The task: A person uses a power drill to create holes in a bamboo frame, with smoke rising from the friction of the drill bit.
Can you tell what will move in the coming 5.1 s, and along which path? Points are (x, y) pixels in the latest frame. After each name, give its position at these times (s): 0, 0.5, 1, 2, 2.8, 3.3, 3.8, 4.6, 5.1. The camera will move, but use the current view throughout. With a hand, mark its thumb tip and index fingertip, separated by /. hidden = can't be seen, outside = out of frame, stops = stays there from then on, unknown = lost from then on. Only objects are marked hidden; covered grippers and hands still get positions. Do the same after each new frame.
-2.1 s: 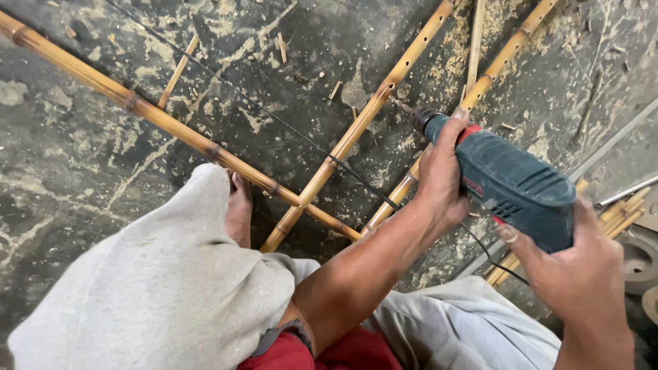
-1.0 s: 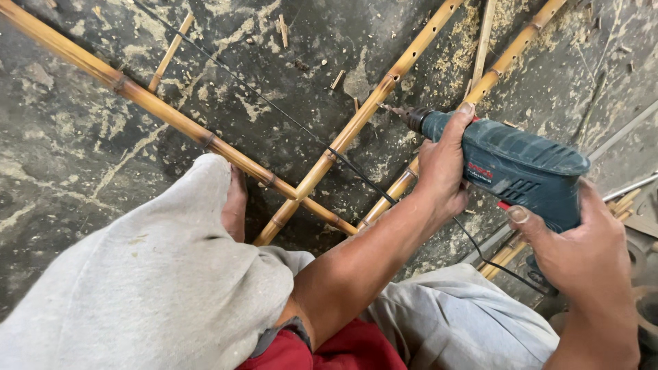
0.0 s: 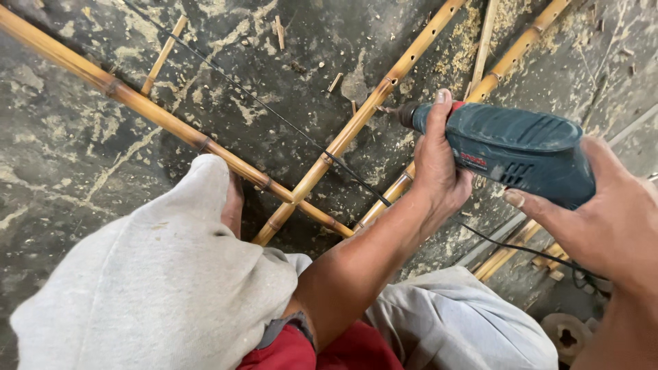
teal Bosch power drill: (506, 149) (512, 154) (509, 146) (506, 150) (501, 158) (505, 163) (505, 198) (488, 199) (486, 196)
left hand: (444, 100)/(462, 115) (450, 101)/(468, 118) (441, 95)/(461, 114) (442, 102)/(460, 121) (433, 111)/(457, 125) (421, 111)/(474, 132) (396, 145)/(467, 154) (382, 150)/(448, 151) (382, 148)/(447, 151)
right hand: (514, 198)/(564, 166) (516, 200)/(563, 175) (510, 192)/(546, 144) (511, 198)/(556, 155) (508, 212)/(549, 153) (530, 215)/(559, 152) (525, 251)/(548, 215) (508, 253)/(534, 203) (508, 252)/(532, 200)

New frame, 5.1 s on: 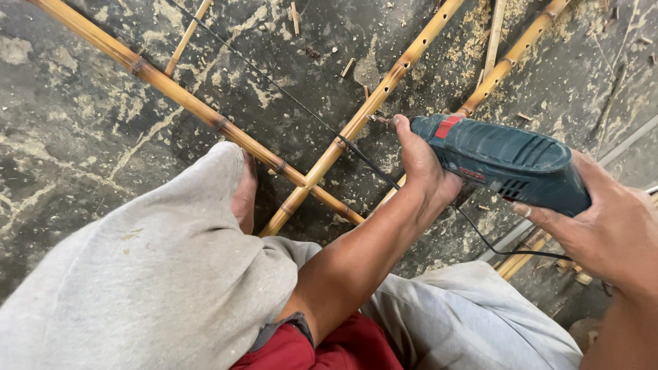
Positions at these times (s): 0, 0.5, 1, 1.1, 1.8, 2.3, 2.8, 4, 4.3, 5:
teal Bosch power drill: (500, 160) (488, 127) (487, 117) (488, 118) (489, 122) (495, 126) (498, 148) (480, 143) (514, 164) (489, 178)
left hand: (392, 125)/(457, 121) (400, 96)/(444, 102) (404, 90)/(436, 95) (405, 91)/(439, 95) (405, 94)/(441, 97) (410, 95)/(451, 97) (424, 109)/(432, 119) (403, 109)/(437, 109) (409, 115)/(472, 121) (379, 141)/(424, 141)
right hand: (525, 211)/(547, 159) (509, 178)/(543, 124) (506, 168)/(538, 120) (505, 169)/(535, 120) (510, 169)/(536, 112) (508, 171)/(538, 120) (514, 198)/(552, 174) (509, 187)/(519, 124) (536, 214)/(553, 161) (512, 225)/(523, 185)

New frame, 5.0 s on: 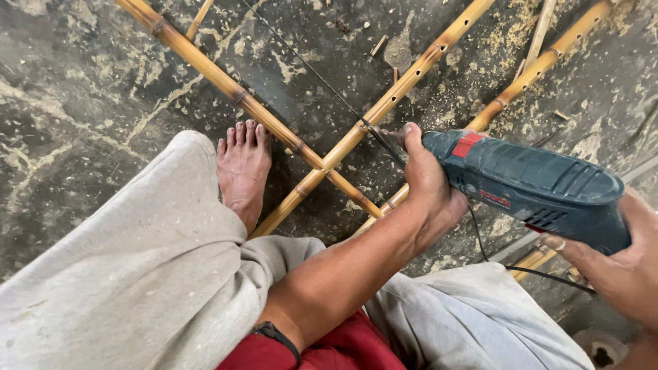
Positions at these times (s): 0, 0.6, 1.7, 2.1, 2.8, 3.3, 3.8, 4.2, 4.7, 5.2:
teal Bosch power drill: (527, 185) (540, 201) (634, 225) (630, 219) (633, 210) (632, 203) (630, 202) (613, 192) (611, 231) (602, 236)
left hand: (408, 132)/(458, 137) (426, 145)/(485, 156) (616, 171)/(606, 187) (612, 165)/(603, 182) (605, 153)/(602, 170) (594, 145)/(597, 161) (592, 145)/(595, 162) (577, 141)/(580, 155) (529, 150)/(593, 181) (522, 160)/(573, 188)
right hand: (548, 238)/(564, 195) (558, 255)/(584, 208) (618, 270)/outside (622, 261)/(656, 249) (625, 254)/outside (632, 247)/outside (628, 246)/outside (614, 234)/outside (622, 278)/outside (608, 285)/(647, 278)

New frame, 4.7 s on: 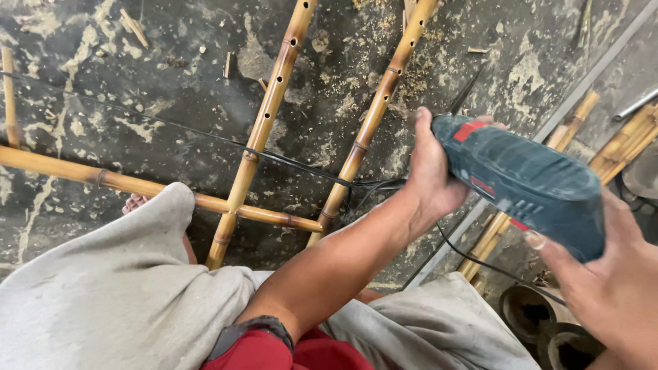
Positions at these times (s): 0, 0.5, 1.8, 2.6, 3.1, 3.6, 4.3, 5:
teal Bosch power drill: (522, 180) (518, 187) (516, 170) (506, 168) (504, 170) (493, 167) (504, 198) (499, 210)
left hand: (420, 112)/(491, 126) (418, 125)/(476, 140) (443, 115)/(466, 133) (434, 113)/(461, 132) (432, 115)/(465, 131) (429, 118)/(455, 131) (395, 136)/(463, 146) (399, 150)/(445, 161)
right hand: (540, 237)/(595, 186) (533, 245)/(581, 218) (527, 222)/(581, 190) (518, 227)/(580, 178) (514, 226)/(570, 178) (510, 222)/(552, 167) (522, 257)/(577, 198) (522, 265)/(557, 215)

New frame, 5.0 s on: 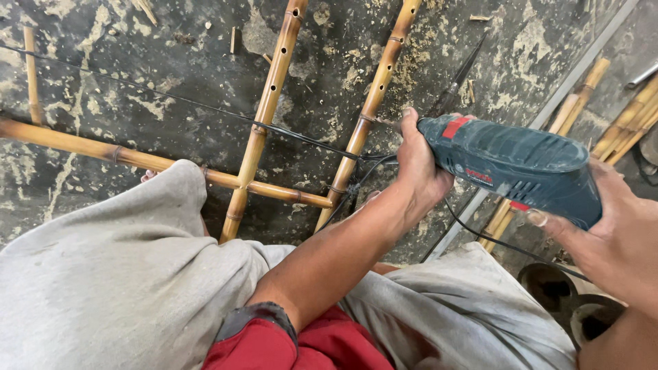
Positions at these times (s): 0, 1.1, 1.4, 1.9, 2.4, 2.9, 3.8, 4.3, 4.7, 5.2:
teal Bosch power drill: (511, 164) (507, 159) (507, 159) (505, 158) (497, 144) (488, 126) (489, 135) (482, 142) (485, 131) (506, 120)
left hand: (407, 114)/(455, 121) (404, 111)/(453, 117) (404, 113)/(451, 118) (402, 111)/(447, 116) (419, 102)/(452, 114) (409, 94)/(438, 105) (420, 101)/(459, 111) (414, 107)/(444, 120) (414, 100)/(447, 105) (433, 93)/(461, 106)
right hand: (537, 214)/(571, 164) (535, 208)/(573, 156) (535, 210)/(568, 156) (530, 206)/(567, 152) (517, 190)/(546, 133) (507, 172)/(549, 123) (510, 191)/(549, 139) (503, 194)/(518, 156) (506, 186)/(524, 136) (529, 172)/(559, 114)

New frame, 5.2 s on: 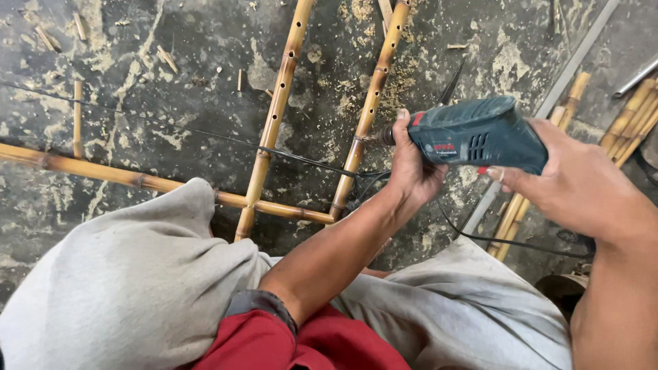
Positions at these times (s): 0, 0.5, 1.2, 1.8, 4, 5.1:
teal Bosch power drill: (473, 134) (468, 114) (487, 185) (475, 217) hidden (461, 226)
left hand: (409, 116)/(436, 125) (401, 106)/(428, 110) (421, 136)/(455, 142) (453, 154)/(465, 163) (293, 123)/(275, 109) (253, 111)/(252, 87)
right hand: (494, 175)/(517, 124) (486, 146)/(500, 132) (523, 237)/(517, 158) (473, 204)/(462, 158) unknown

